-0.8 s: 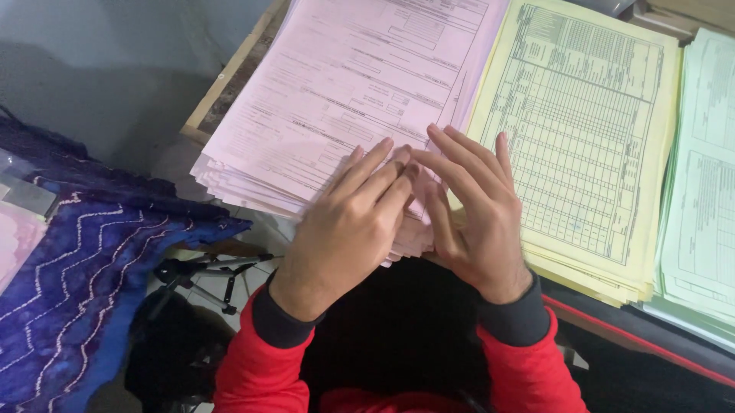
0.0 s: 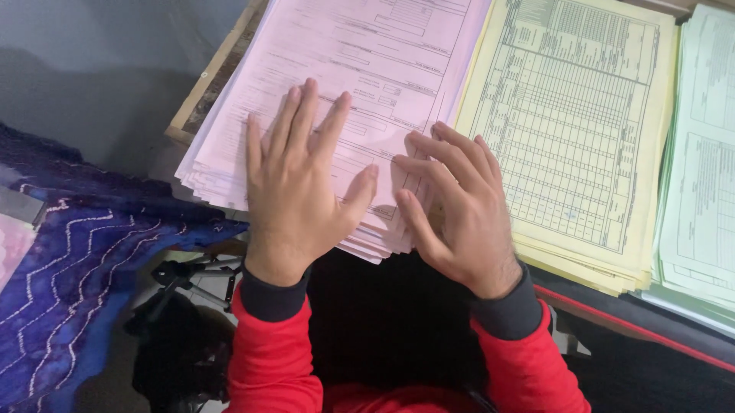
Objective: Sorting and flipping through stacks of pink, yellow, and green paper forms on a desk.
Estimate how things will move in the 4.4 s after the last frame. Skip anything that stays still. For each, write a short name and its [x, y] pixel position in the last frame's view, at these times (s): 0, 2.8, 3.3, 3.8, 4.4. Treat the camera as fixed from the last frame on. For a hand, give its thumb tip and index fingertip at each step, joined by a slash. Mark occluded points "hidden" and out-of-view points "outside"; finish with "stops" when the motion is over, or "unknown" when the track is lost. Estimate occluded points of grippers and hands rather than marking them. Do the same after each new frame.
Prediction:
yellow delivery form with boxes: hidden outside outside outside [618, 194]
right hand: [402, 192]/[400, 165] outside outside outside outside

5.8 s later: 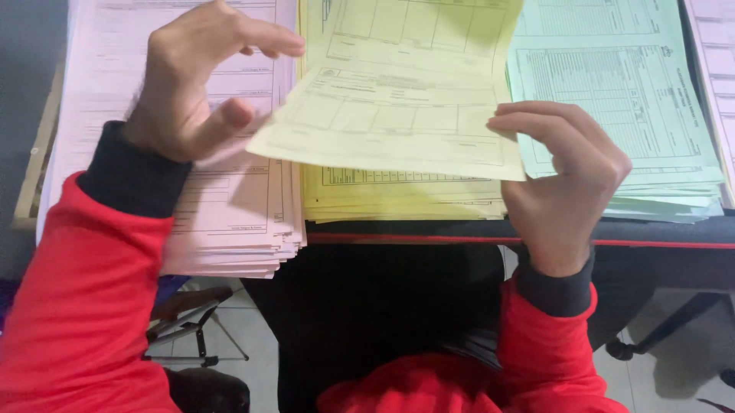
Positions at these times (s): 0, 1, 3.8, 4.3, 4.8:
yellow delivery form with boxes: [408, 75] [347, 80] stops
pink form with sections: [714, 80] [714, 80] [656, 96] [456, 114] [51, 151]
left hand: [252, 119]/[295, 57] [321, 142]/[335, 96] [381, 69]/outside unknown
right hand: [524, 160]/[495, 124] [398, 191]/[408, 157] outside [657, 170]/[688, 143] [447, 159]/[452, 130]

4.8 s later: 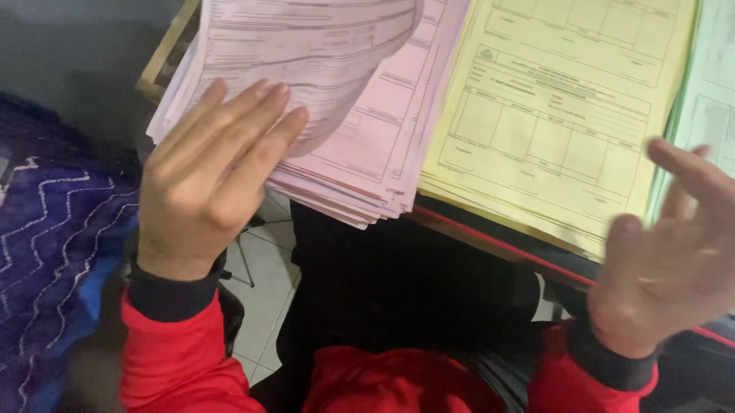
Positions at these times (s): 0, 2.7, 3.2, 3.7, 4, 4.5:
pink form with sections: [304, 46] hidden [380, 62] stops
yellow checklist form with logo: outside outside outside outside outside [606, 70]
right hand: [632, 202]/[664, 176] outside outside outside [702, 179]/[675, 170] [513, 160]/[509, 130]

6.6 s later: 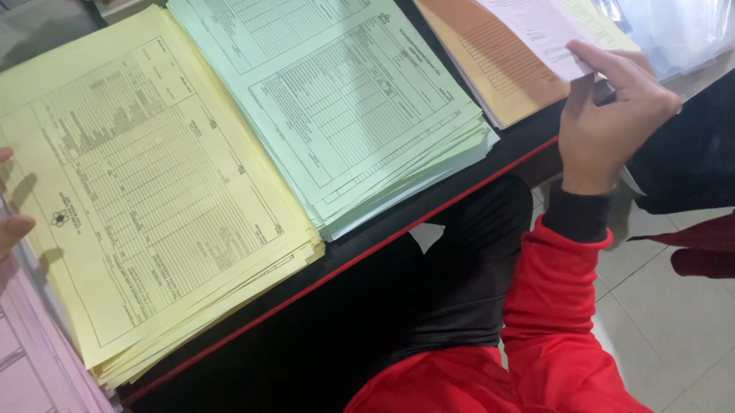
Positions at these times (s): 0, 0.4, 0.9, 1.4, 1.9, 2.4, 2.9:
pink checklist form with logo: [540, 23] [275, 125] [145, 239] outside outside outside outside
left hand: [36, 220]/[8, 153] [30, 204]/outside unknown
right hand: [589, 57]/[573, 39] [411, 152]/[426, 149] [280, 188]/[295, 175] [252, 264]/[245, 266] [243, 282]/[251, 274] [240, 284]/[250, 282] [240, 289]/[247, 286]

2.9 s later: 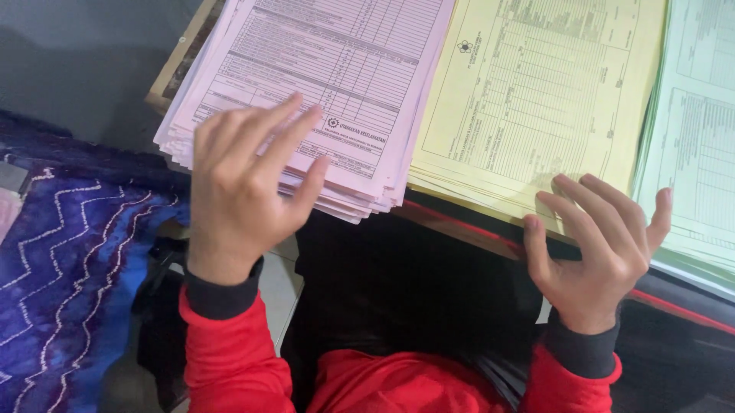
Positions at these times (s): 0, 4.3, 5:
yellow lined report form: hidden outside [615, 77]
left hand: [327, 155]/[316, 110] [441, 47]/[459, 16] [498, 3]/outside
right hand: [535, 206]/[539, 209] outside outside

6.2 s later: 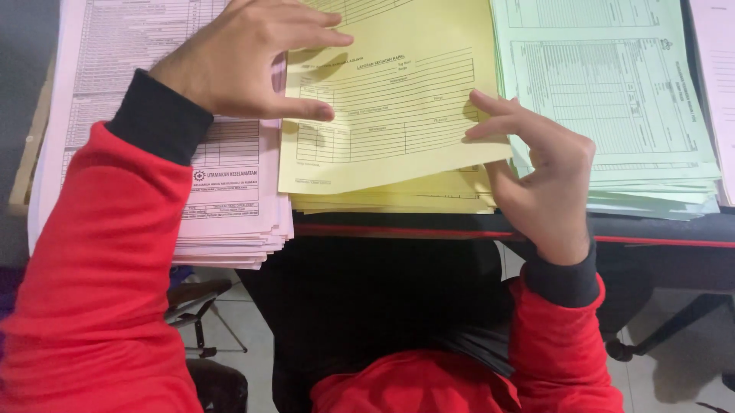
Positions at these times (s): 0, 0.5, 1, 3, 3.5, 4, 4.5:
yellow lined report form: [390, 63] [391, 65] [392, 69] [388, 81] stops
left hand: [330, 120]/[346, 41] [338, 119]/[351, 52] [335, 121]/[343, 61] [434, 76]/[443, 24] unknown
right hand: [504, 159]/[473, 138] [496, 137]/[476, 125] [485, 170]/[466, 115] [367, 166]/[393, 96] [373, 208]/[404, 119] [637, 223]/[639, 216] outside

